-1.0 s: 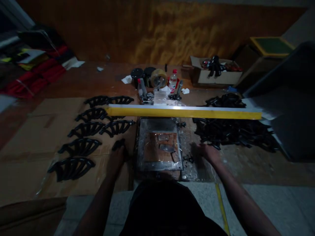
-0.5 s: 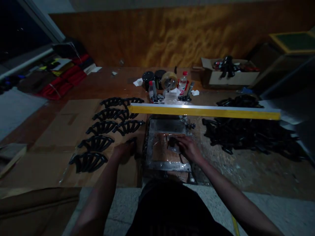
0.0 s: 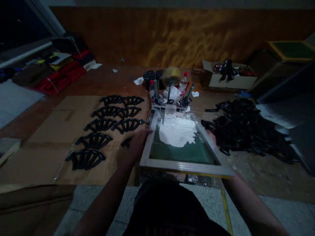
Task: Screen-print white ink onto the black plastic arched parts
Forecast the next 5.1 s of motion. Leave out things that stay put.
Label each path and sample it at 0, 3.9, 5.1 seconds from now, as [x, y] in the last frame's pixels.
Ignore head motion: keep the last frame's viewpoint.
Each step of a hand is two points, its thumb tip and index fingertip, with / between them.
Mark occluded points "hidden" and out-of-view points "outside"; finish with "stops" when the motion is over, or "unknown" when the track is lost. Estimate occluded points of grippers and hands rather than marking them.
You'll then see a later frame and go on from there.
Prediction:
aluminium screen-printing frame: [181, 142] [178, 145] [176, 146]
small ink-covered squeegee: [170, 113] [170, 113] [168, 121]
left hand: [145, 129]/[152, 131] [150, 137]/[152, 133] [151, 139]/[151, 135]

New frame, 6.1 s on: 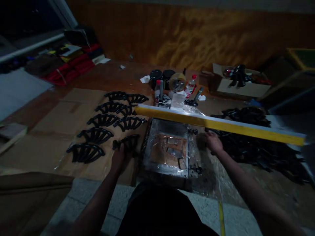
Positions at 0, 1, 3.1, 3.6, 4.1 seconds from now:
aluminium screen-printing frame: [202, 123] [184, 147] [195, 120] stops
black plastic arched part: [208, 134] hidden [171, 148] [140, 144] [115, 142]
left hand: [123, 144]/[125, 148] [147, 129]/[155, 132] unknown
right hand: [205, 142]/[200, 137] [201, 138]/[198, 138] [174, 151]/[172, 151] unknown

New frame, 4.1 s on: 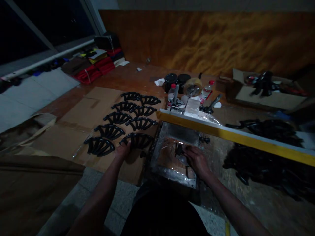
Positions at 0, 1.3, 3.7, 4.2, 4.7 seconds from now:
aluminium screen-printing frame: [214, 130] [196, 154] [184, 120] [208, 121] [186, 156]
black plastic arched part: [181, 150] hidden hidden [147, 163] [147, 163]
black plastic arched part: hidden hidden [237, 167] [179, 152] hidden
left hand: [131, 141]/[126, 144] [160, 131]/[166, 135] unknown
right hand: [187, 154]/[183, 150] [224, 142]/[219, 141] [244, 170]/[239, 169] [186, 154]/[180, 150] unknown

